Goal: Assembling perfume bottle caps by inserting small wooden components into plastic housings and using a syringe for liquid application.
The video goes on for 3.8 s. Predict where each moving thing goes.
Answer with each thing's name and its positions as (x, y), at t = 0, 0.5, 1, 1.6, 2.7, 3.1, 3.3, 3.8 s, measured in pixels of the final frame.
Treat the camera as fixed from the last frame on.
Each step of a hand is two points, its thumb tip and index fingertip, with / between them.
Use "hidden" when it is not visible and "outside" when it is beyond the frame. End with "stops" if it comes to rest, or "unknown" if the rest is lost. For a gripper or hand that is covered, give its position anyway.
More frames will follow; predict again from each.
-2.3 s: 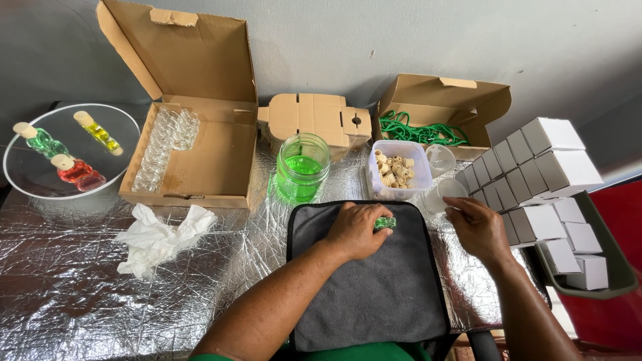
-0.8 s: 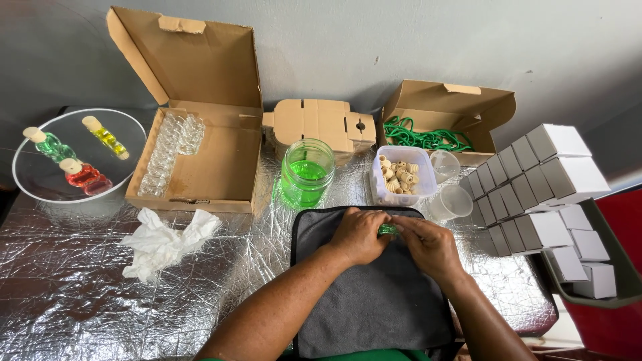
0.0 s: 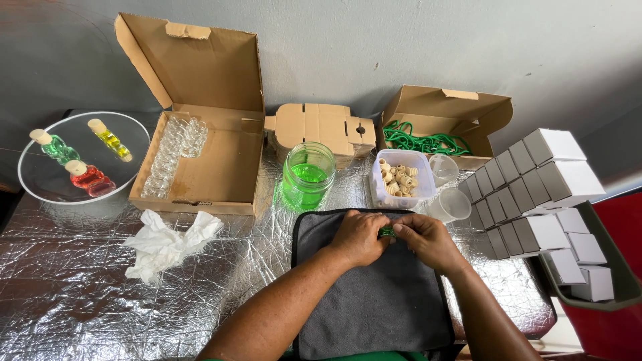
small glass perfume bottle with green liquid: (386, 232) (386, 232) (386, 231) (385, 213) (392, 224) (387, 217) (369, 181) (414, 200)
left hand: (394, 239)/(390, 227) (394, 241)/(390, 228) (394, 239)/(390, 225) (396, 217)/(393, 207) (390, 227)/(391, 209) (394, 217)/(394, 205) (365, 178)/(365, 166) (419, 209)/(434, 193)
right hand: (396, 226)/(394, 226) (394, 227)/(395, 228) (391, 225)/(392, 227) (400, 229)/(401, 205) (386, 235)/(392, 207) (394, 234)/(398, 217) (389, 235)/(393, 222) (382, 240)/(388, 232)

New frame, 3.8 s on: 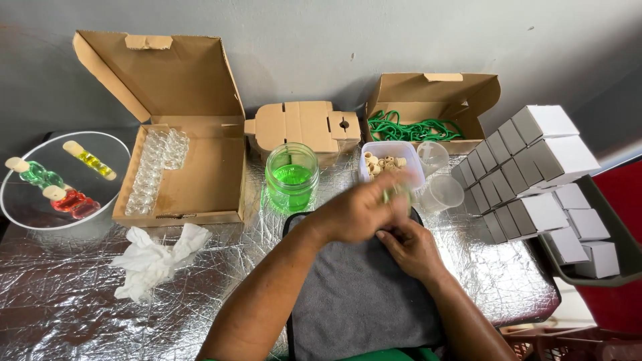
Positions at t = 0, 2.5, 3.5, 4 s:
small glass perfume bottle with green liquid: (395, 193) (358, 158) (314, 141) (325, 142)
left hand: (400, 202)/(416, 183) (371, 170)/(375, 146) (319, 142)/(316, 116) (334, 147)/(331, 123)

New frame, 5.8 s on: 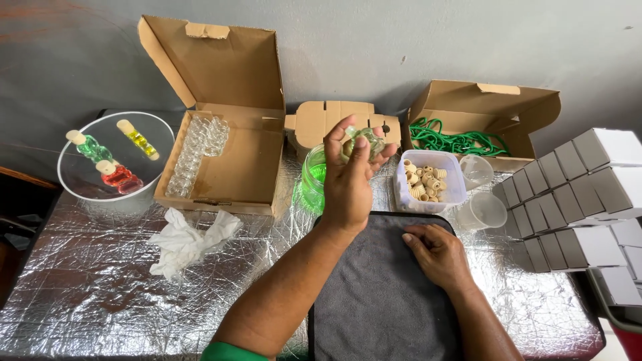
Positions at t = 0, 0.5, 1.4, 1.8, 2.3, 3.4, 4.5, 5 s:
small glass perfume bottle with green liquid: (362, 145) (370, 150) (428, 248) (385, 159) (358, 146) (360, 147) (380, 155) (421, 187)
left hand: (365, 143)/(361, 122) (370, 148)/(367, 125) (434, 234)/(454, 226) (383, 158)/(385, 139) (359, 143)/(358, 123) (360, 147)/(355, 123) (385, 154)/(384, 131) (420, 202)/(431, 177)
right hand: (405, 235)/(405, 232) (405, 235)/(404, 231) (411, 244)/(417, 236) (406, 236)/(406, 232) (405, 238)/(404, 233) (404, 237)/(402, 230) (405, 236)/(404, 232) (407, 238)/(413, 246)

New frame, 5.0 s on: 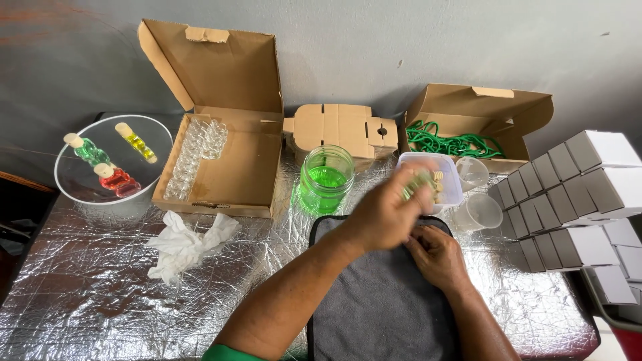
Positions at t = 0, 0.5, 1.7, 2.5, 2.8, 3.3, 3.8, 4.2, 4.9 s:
small glass perfume bottle with green liquid: (418, 187) (432, 254) (420, 200) (378, 151) (421, 212) (413, 253) (409, 187) (376, 154) (388, 164)
left hand: (418, 201)/(429, 177) (435, 258)/(452, 248) (420, 209)/(436, 192) (378, 157)/(380, 132) (415, 219)/(437, 206) (421, 250)/(437, 247) (406, 194)/(420, 178) (387, 162)/(389, 134) (396, 170)/(401, 145)
right hand: (405, 238)/(411, 246) (408, 244)/(409, 242) (406, 239)/(409, 241) (402, 237)/(401, 230) (405, 238)/(407, 235) (405, 242)/(409, 232) (403, 239)/(404, 230) stops

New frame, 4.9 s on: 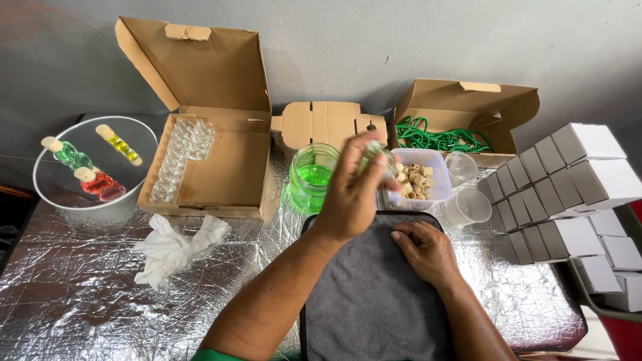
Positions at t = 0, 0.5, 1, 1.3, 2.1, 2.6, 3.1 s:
small glass perfume bottle with green liquid: (376, 161) (375, 168) (389, 173) (421, 215) (426, 228) (418, 275) (425, 237)
left hand: (383, 167)/(388, 142) (389, 169)/(385, 146) (404, 185)/(408, 168) (422, 227)/(431, 213) (427, 240)/(437, 229) (431, 277)/(435, 277) (429, 238)/(430, 243)
right hand: (393, 235)/(394, 231) (392, 234)/(393, 231) (393, 233)/(397, 237) (395, 232)/(405, 244) (392, 235)/(393, 231) (389, 247)/(387, 235) (398, 237)/(407, 246)

